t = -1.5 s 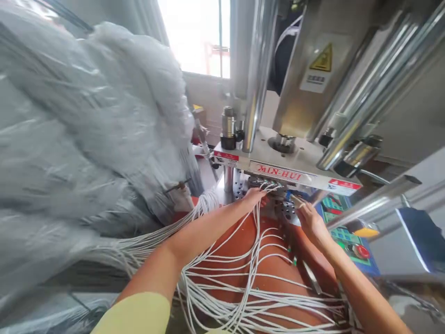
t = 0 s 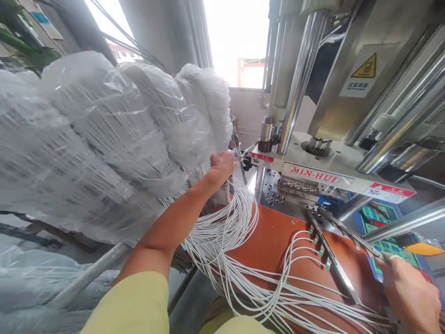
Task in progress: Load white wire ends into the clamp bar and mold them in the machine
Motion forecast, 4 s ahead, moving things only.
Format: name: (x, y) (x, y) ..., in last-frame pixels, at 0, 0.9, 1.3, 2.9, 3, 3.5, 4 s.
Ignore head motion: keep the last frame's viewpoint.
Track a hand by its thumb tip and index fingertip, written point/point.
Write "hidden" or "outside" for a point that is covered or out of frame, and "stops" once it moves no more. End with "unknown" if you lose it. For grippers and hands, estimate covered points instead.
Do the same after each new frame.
metal clamp bar: (332, 257) (327, 243) (320, 234) (293, 182) (293, 183) (299, 183) (312, 188)
metal clamp bar: (351, 235) (311, 217) stops
bunch of white wires: (292, 252) (283, 255) (283, 251) (275, 208) (275, 209) (272, 205) (268, 220)
left hand: (240, 162)/(234, 162) (311, 232)/(319, 228) (304, 228)/(308, 221) (285, 183)/(285, 176) (285, 185)/(284, 177) (284, 184)/(283, 176) (299, 194)/(306, 190)
right hand: (377, 258)/(389, 274) (331, 262)/(336, 238) (330, 253)/(327, 243) (297, 190)/(293, 190) (298, 190)/(294, 191) (295, 189)/(298, 185) (319, 201)/(308, 195)

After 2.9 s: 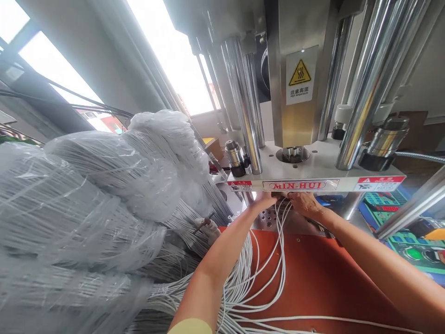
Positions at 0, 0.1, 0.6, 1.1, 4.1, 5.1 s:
metal clamp bar: (286, 195) (287, 196) (291, 193) (306, 196) hidden hidden
bunch of white wires: (281, 223) (281, 224) (278, 222) (279, 241) (283, 232) (283, 232)
bunch of white wires: hidden hidden hidden hidden outside (352, 324)
left hand: (279, 197)/(277, 189) (280, 199)/(277, 190) (279, 198)/(276, 189) (298, 206)/(303, 199) unknown
right hand: (294, 201)/(290, 201) (295, 200)/(292, 202) (292, 200)/(294, 194) (321, 206)/(308, 202) unknown

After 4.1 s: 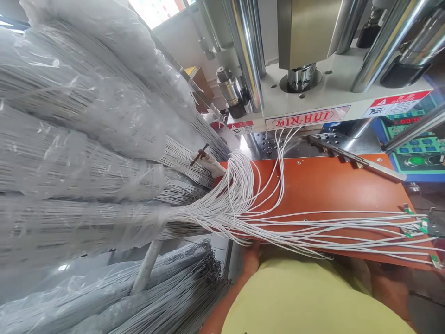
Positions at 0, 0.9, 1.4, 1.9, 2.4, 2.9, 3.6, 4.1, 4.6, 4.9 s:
metal clamp bar: (355, 159) (355, 159) (355, 159) (355, 159) (355, 159) (355, 159) (346, 163) (349, 172) stops
bunch of white wires: (334, 223) (328, 215) (296, 202) (311, 217) (303, 208) (302, 217) (289, 209) (285, 212) (285, 213) (285, 209)

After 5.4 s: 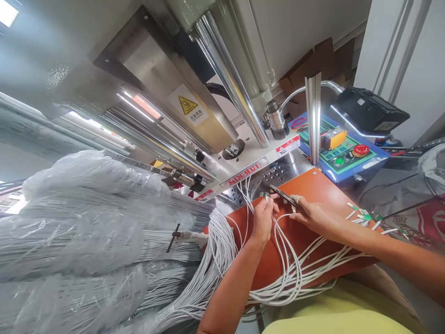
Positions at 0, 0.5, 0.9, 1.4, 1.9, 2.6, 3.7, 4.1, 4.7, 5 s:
left hand: (272, 197)/(278, 196) (284, 210)/(283, 218) (288, 209)/(286, 216) (287, 210)/(286, 214) (287, 208)/(286, 212) (276, 195)/(278, 199) (272, 197)/(275, 204) (273, 193)/(270, 198) (277, 192)/(275, 199) (277, 191)/(274, 198)

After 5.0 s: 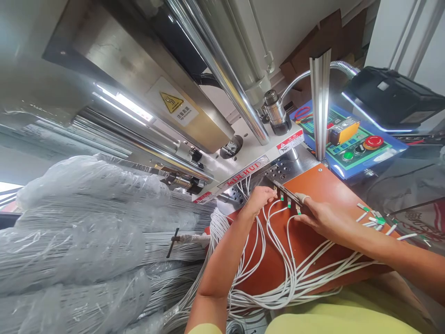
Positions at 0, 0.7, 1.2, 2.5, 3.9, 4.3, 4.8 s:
metal clamp bar: (292, 197) (286, 196) (287, 201) (280, 222) stops
bunch of white wires: (245, 190) (245, 190) (245, 190) (249, 200) (246, 194) (247, 194) (214, 233)
left hand: (279, 191)/(276, 198) (285, 194)/(279, 186) (286, 195)/(286, 180) (247, 182)/(249, 189) (245, 179)/(249, 182) (251, 174)/(254, 182) (214, 211)/(217, 208)
right hand: (298, 214)/(295, 198) (306, 213)/(309, 198) (310, 212)/(318, 204) (230, 171)/(233, 164) unknown

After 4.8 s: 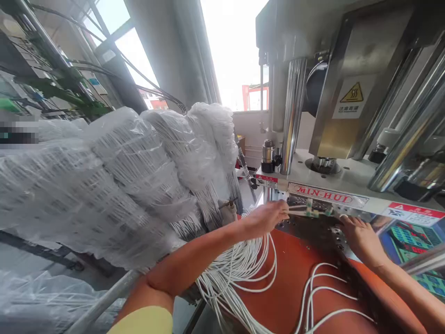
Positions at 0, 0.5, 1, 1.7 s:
metal clamp bar: (321, 213) (383, 268) (362, 259) (369, 260)
metal clamp bar: (358, 283) (358, 283) (359, 281) (351, 258)
bunch of white wires: (273, 227) (245, 204) hidden hidden
left hand: (287, 214)/(286, 213) (245, 181)/(240, 183) (340, 277)/(346, 259) (329, 253)/(337, 243)
right hand: (344, 224)/(341, 223) (433, 304)/(435, 314) (368, 264)/(365, 265) (368, 287)/(360, 269)

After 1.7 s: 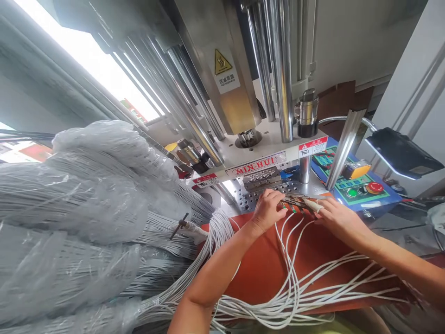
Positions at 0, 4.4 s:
metal clamp bar: (298, 204) (269, 174)
bunch of white wires: (287, 241) (262, 214)
left hand: (285, 210)/(287, 198) (267, 186)/(265, 176)
right hand: (315, 216)/(307, 206) (283, 178)/(270, 172)

